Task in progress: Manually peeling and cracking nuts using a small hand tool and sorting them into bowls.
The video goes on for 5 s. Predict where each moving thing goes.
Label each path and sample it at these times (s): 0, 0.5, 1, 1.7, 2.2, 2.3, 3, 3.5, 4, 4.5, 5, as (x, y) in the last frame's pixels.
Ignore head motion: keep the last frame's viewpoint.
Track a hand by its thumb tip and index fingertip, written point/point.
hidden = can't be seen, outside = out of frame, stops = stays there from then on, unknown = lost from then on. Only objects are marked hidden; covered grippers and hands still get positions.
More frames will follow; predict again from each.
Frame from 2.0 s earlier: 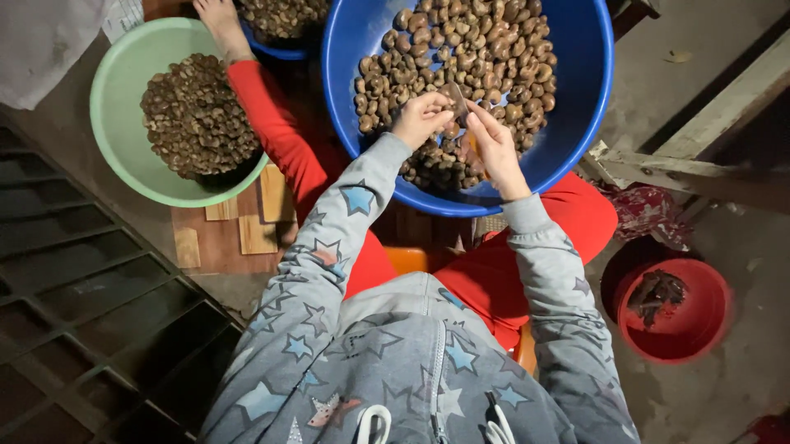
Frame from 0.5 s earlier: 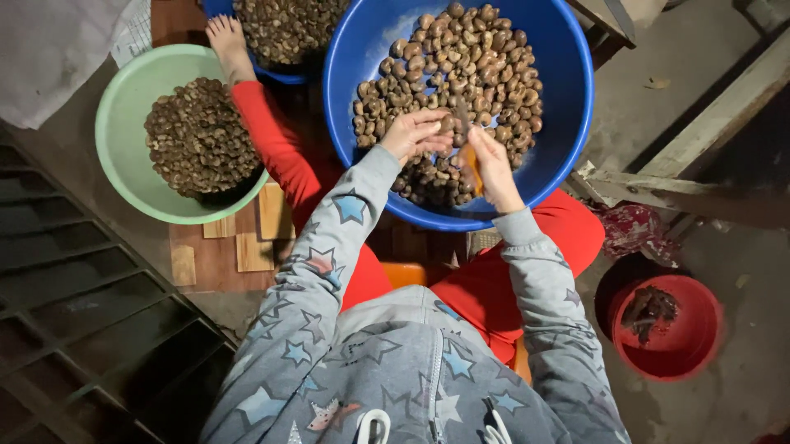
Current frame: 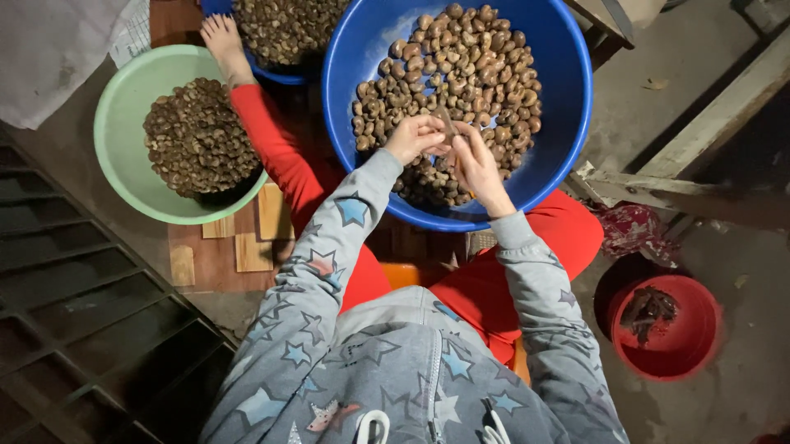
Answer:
small knife with orange handle: (454, 141) (448, 139) (450, 137) (460, 141) (455, 137) (457, 136) (456, 145) (453, 147) (462, 137) (456, 135) (609, 209)
left hand: (442, 134)/(445, 122) (429, 120)/(431, 112) (441, 134)/(438, 104) (442, 136)/(434, 97) (443, 130)/(439, 108) (444, 130)/(442, 114) (432, 122)/(438, 109) (434, 116)/(448, 113) (440, 129)/(450, 106) (447, 136)/(452, 112) (421, 104)/(422, 96)
right hand: (461, 136)/(452, 124) (456, 141)/(445, 124) (458, 137)/(449, 127) (465, 135)/(457, 121) (461, 135)/(456, 116) (463, 134)/(454, 118) (462, 138)/(449, 118) (457, 140)/(452, 112) (470, 128)/(457, 116) (453, 138)/(448, 122) (588, 210)/(595, 196)

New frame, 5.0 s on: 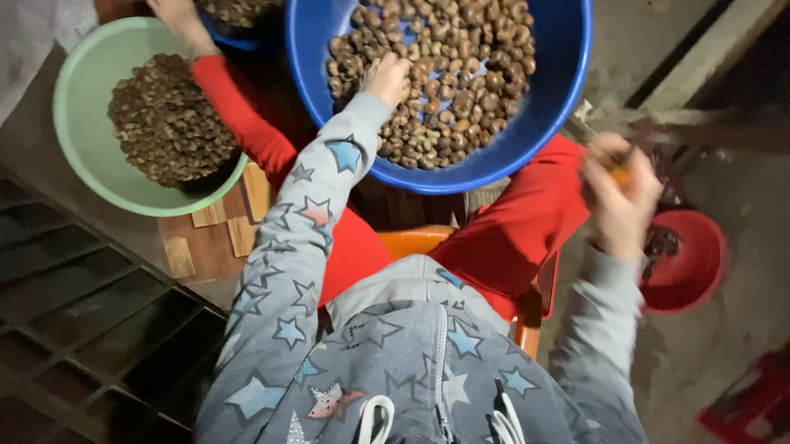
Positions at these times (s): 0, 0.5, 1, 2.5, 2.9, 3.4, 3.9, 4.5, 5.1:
small knife with orange handle: (607, 163) (637, 229) (442, 100) (441, 104) (442, 103) (457, 95) (446, 103) (460, 90) (446, 106)
round brown nut: hidden (445, 84) (428, 88) (426, 88) (429, 86) (438, 81) (429, 86) stops
left hand: (402, 68)/(402, 59) (435, 83)/(440, 75) (428, 87)/(425, 73) (416, 81)/(422, 78) (415, 78)/(421, 75) (420, 73)/(425, 76) (423, 73)/(425, 74) (422, 74)/(428, 69) (426, 81)/(427, 78)
right hand: (585, 166)/(592, 150) (631, 238)/(616, 248) (445, 86)/(441, 64) (447, 93)/(441, 68) (445, 93)/(439, 68) (462, 80)/(449, 72) (449, 90)/(445, 62) (466, 79)/(454, 61) (451, 85)/(445, 67)

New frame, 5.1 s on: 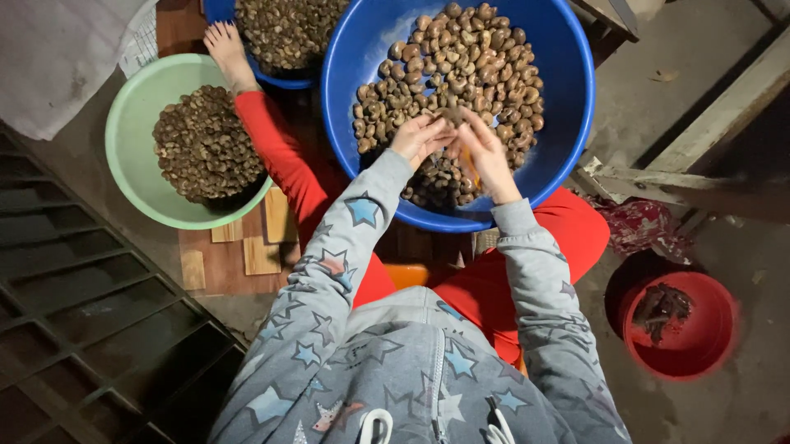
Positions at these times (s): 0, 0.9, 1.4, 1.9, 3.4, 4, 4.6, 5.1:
small knife with orange handle: (463, 143) (474, 134) (596, 216) (631, 322) (478, 157) (477, 162) (487, 151) (479, 157)
left hand: (445, 119)/(446, 116) (449, 125)/(448, 118) (425, 82)/(433, 67) (412, 92)/(408, 85) (458, 127)/(458, 117) (463, 145)/(464, 124) (457, 133)/(463, 127) (462, 138)/(464, 128)
right hand: (469, 124)/(464, 108) (477, 121)/(466, 123) (574, 207)/(576, 193) (615, 308)/(619, 301) (484, 146)/(475, 129) (481, 147)/(478, 129) (492, 142)/(484, 130) (483, 148)/(480, 130)

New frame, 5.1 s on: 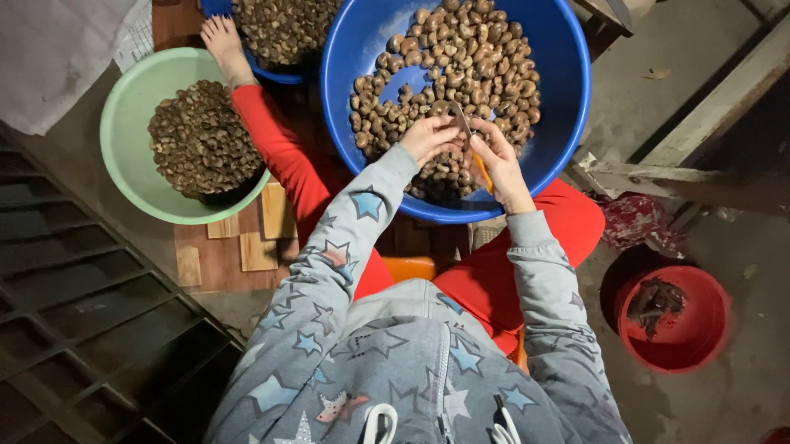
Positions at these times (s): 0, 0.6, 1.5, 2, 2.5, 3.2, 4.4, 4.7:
small knife with orange handle: (473, 147) (475, 149) (499, 129) (592, 210) (525, 174) (454, 137) (472, 145) (453, 143)
left hand: (456, 128)/(458, 119) (457, 128)/(459, 120) (463, 131)/(461, 127) (427, 70)/(426, 74) (406, 85)/(412, 64) (446, 131)/(447, 113) (446, 121)/(449, 113) (437, 120)/(442, 116)
right hand: (476, 137)/(473, 119) (483, 132)/(476, 115) (505, 125)/(490, 123) (577, 197)/(579, 183) (607, 313)/(604, 310) (459, 136)/(459, 115) (477, 135)/(469, 117) (456, 146)/(451, 124)

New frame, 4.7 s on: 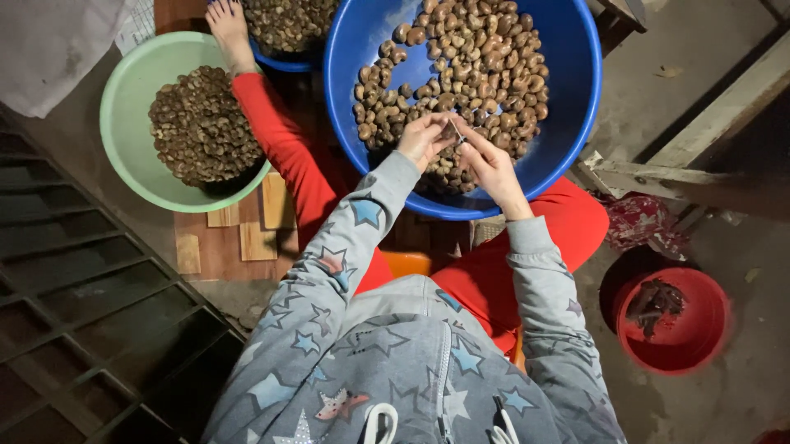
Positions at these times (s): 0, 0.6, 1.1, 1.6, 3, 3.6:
small knife with orange handle: (464, 143) (478, 147) (482, 142) (472, 149) (474, 149) (478, 142)
round brown nut: (451, 128) (465, 121) (462, 120) (452, 125) (455, 128) (460, 124)
right hand: (467, 146)/(462, 123) (484, 136)/(479, 114) (492, 135)/(483, 120) (473, 144)/(468, 118) (477, 140)/(472, 118) (484, 134)/(475, 115)

